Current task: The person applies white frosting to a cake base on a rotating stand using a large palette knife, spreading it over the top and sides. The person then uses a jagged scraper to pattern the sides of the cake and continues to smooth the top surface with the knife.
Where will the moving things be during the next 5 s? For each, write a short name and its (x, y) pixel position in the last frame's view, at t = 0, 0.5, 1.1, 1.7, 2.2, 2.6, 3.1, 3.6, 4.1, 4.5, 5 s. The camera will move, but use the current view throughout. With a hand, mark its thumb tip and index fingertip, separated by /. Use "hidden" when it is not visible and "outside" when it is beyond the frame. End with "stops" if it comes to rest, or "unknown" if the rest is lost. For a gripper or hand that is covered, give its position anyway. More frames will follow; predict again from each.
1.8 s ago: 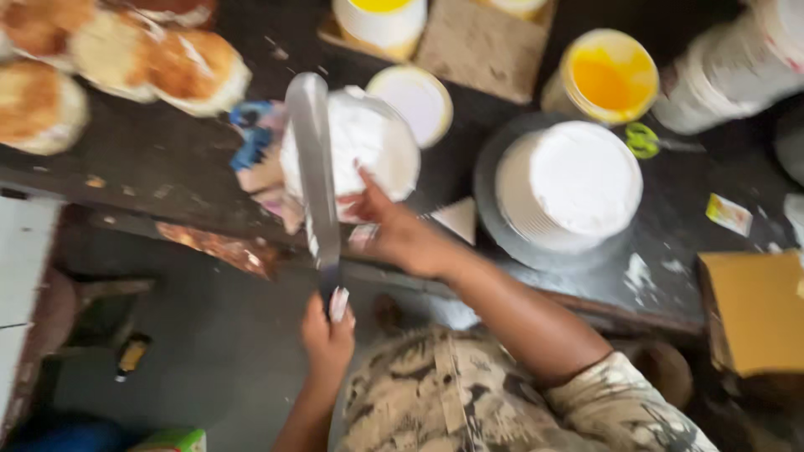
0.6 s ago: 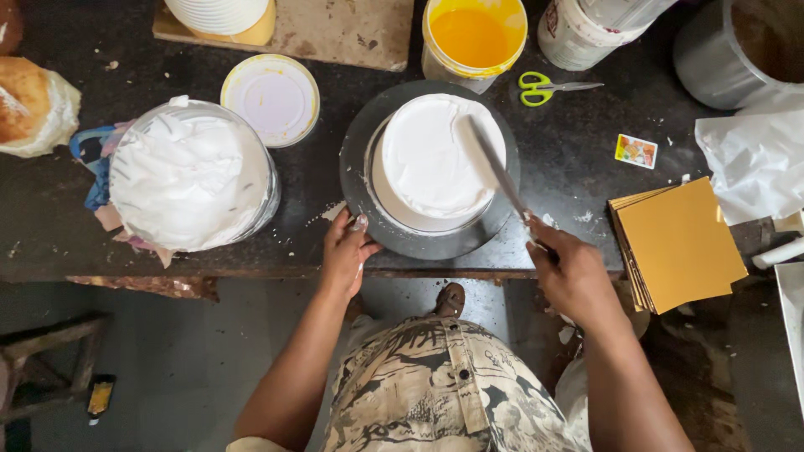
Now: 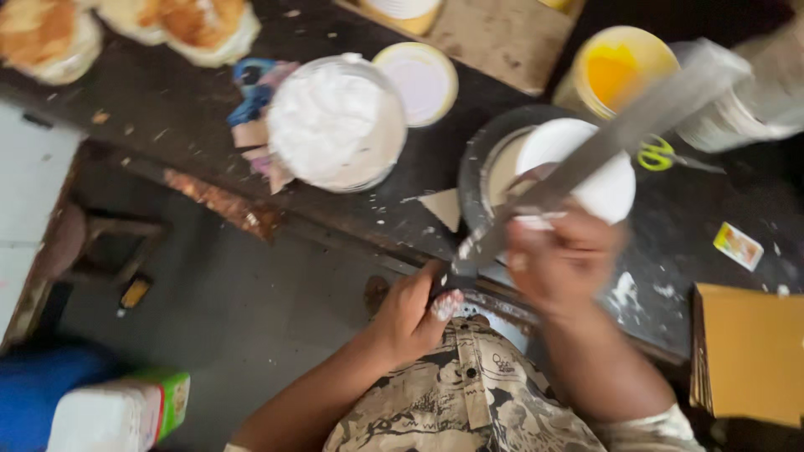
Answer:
large steel palette knife: (565, 178) (338, 205) (690, 216) (626, 229) (497, 197) (290, 219) (568, 160) (649, 227) (593, 223) (502, 192) (344, 199)
white frosted cake: (568, 173) (568, 173) (568, 173) (564, 190) stops
dark round cake turntable: (540, 188) (540, 188) (540, 188) (549, 197) (548, 199) (548, 199) (548, 199) (560, 196) (557, 195) (547, 200) (547, 200)
left hand: (448, 299)/(451, 281) (349, 298)/(354, 296) (460, 225)/(461, 206) (473, 241)/(465, 206) (476, 300)/(476, 288) (317, 291)/(319, 297) (470, 264)/(470, 248) (472, 230)/(473, 220) (474, 233)/(469, 218) (466, 300)/(471, 308) (352, 286)/(356, 296)
right hand: (523, 226)/(524, 224) (375, 225)/(365, 188) (672, 282)/(689, 273) (622, 282)/(626, 275) (503, 252)/(498, 248) (409, 151)/(399, 129) (562, 257)/(589, 223) (645, 280)/(656, 272) (601, 280)/(602, 275) (489, 242)/(484, 236) (383, 225)/(379, 184)

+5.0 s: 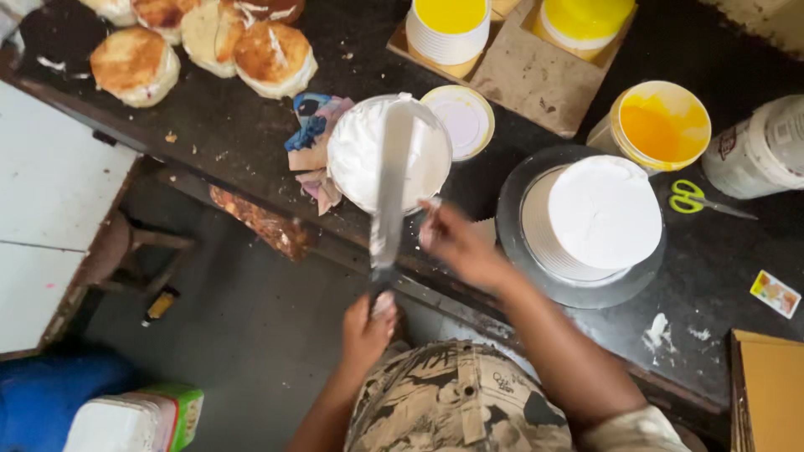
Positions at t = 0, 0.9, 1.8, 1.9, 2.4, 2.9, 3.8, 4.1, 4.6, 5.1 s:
large steel palette knife: (389, 213) (701, 257) (536, 215) (517, 213) (370, 205) (655, 187) (660, 246) (584, 247) (422, 262) (541, 178)
left hand: (392, 296)/(395, 306) (502, 258)/(503, 240) (522, 316)/(527, 295) (507, 308)/(507, 306) (378, 292)/(380, 299) (498, 271)/(504, 261) (507, 252)/(503, 224) (520, 296)/(515, 279) (404, 310)/(401, 304) (461, 276)/(472, 267)
right hand: (428, 238)/(426, 201) (696, 311)/(701, 304) (538, 271)/(536, 260) (517, 270)/(518, 263) (448, 185)/(443, 168) (621, 279)/(627, 267) (658, 301)/(665, 294) (590, 303)/(580, 288) (528, 175)/(527, 148) (495, 251)/(514, 226)

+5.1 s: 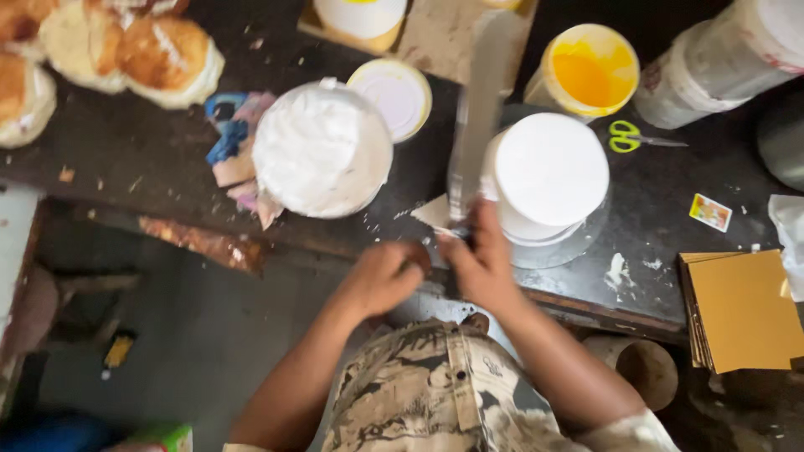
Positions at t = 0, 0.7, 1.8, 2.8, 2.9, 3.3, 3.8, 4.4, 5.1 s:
large steel palette knife: (472, 151) (652, 206) (465, 182) (606, 136) (658, 166) (626, 200) (505, 236) (391, 288) (593, 149)
dark round cake turntable: (529, 187) (526, 185) (546, 186) (546, 186) (546, 186) (546, 183) (531, 182) stops
left hand: (414, 263)/(424, 252) (447, 205)/(450, 202) (466, 293)/(468, 283) (457, 250)/(460, 232) (458, 232)/(459, 217) (457, 220)/(449, 190) (465, 241)/(454, 216) (372, 327)/(362, 316) (440, 219)/(437, 196)
right hand: (441, 235)/(455, 206) (646, 266)/(658, 258) (474, 241)/(468, 239) (593, 234)/(604, 228) (641, 241)/(656, 241) (628, 254)/(635, 250) (552, 285)/(542, 273) (469, 160)/(461, 144) (585, 241)/(600, 217)

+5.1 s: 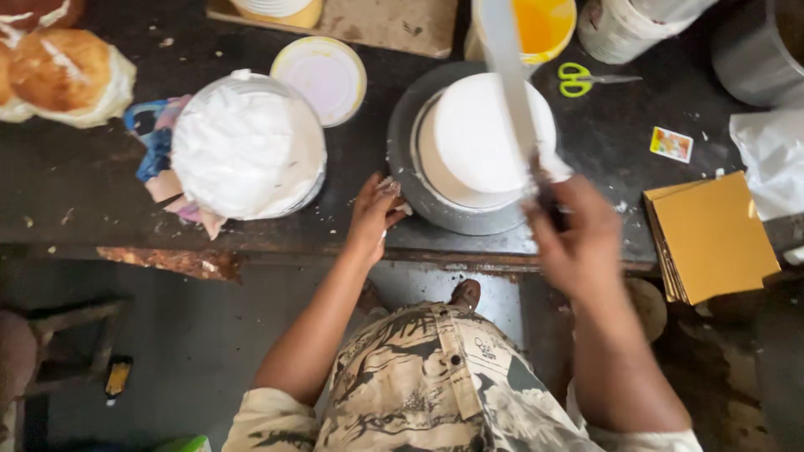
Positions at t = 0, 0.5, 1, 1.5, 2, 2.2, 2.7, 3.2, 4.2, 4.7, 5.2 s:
large steel palette knife: (519, 113) (580, 155) (470, 203) (472, 270) (348, 158) (510, 116) (589, 153) (471, 197) (318, 168) (609, 148) (566, 164)
dark round cake turntable: (472, 148) (481, 152) (474, 156) (474, 156) (474, 156) (474, 156) (484, 152) (481, 153) (481, 153) (489, 148) (491, 154)
left hand: (395, 206)/(389, 183) (418, 210)/(395, 179) (428, 227)/(404, 201) (357, 316)/(355, 307) (376, 291)/(369, 260) (393, 225)/(378, 194) (429, 214)/(394, 173) (437, 232)/(400, 196) (356, 274)/(347, 253) (428, 214)/(425, 206) (447, 231)/(423, 203)
right hand: (526, 208)/(537, 183) (586, 210)/(594, 201) (513, 247)/(504, 236) (436, 178)/(433, 163) (349, 271)/(345, 216) (497, 212)/(510, 179) (596, 214)/(606, 202) (520, 245)/(511, 225) (324, 249)/(318, 197) (605, 212)/(617, 196) (576, 220)/(584, 211)

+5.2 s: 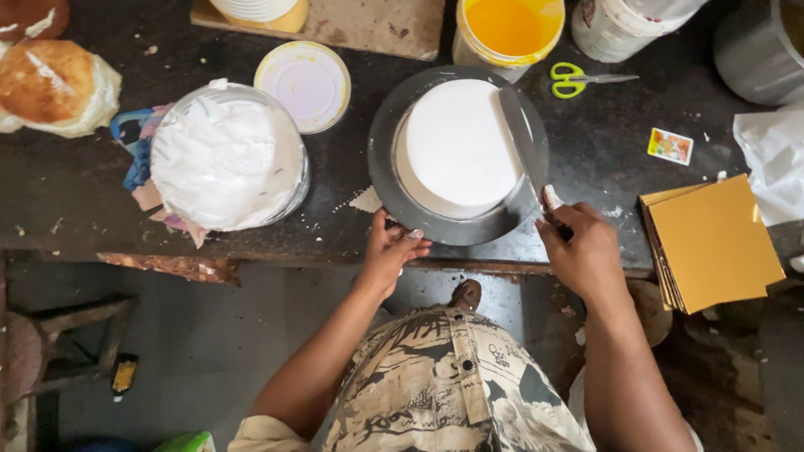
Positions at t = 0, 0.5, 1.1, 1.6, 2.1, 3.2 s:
large steel palette knife: (531, 166) (366, 198) (132, 259) (152, 231) (128, 281) (144, 196)
white frosted cake: (462, 147) (444, 146) stops
dark round cake turntable: (457, 156) (439, 157) stops
blue and pink cloth rag: (138, 168) (138, 168) (138, 168) (138, 168) (138, 168) (115, 169)
left hand: (417, 233)/(396, 205) (426, 315)/(433, 274) (222, 324)/(225, 321) (231, 297)/(235, 301) (193, 318)/(203, 327) (133, 269)/(134, 269)
right hand: (541, 224)/(550, 214) (394, 250)/(385, 235) (247, 160)/(235, 135) (293, 137)/(313, 103) (216, 258)/(194, 242) (113, 174)/(114, 171)

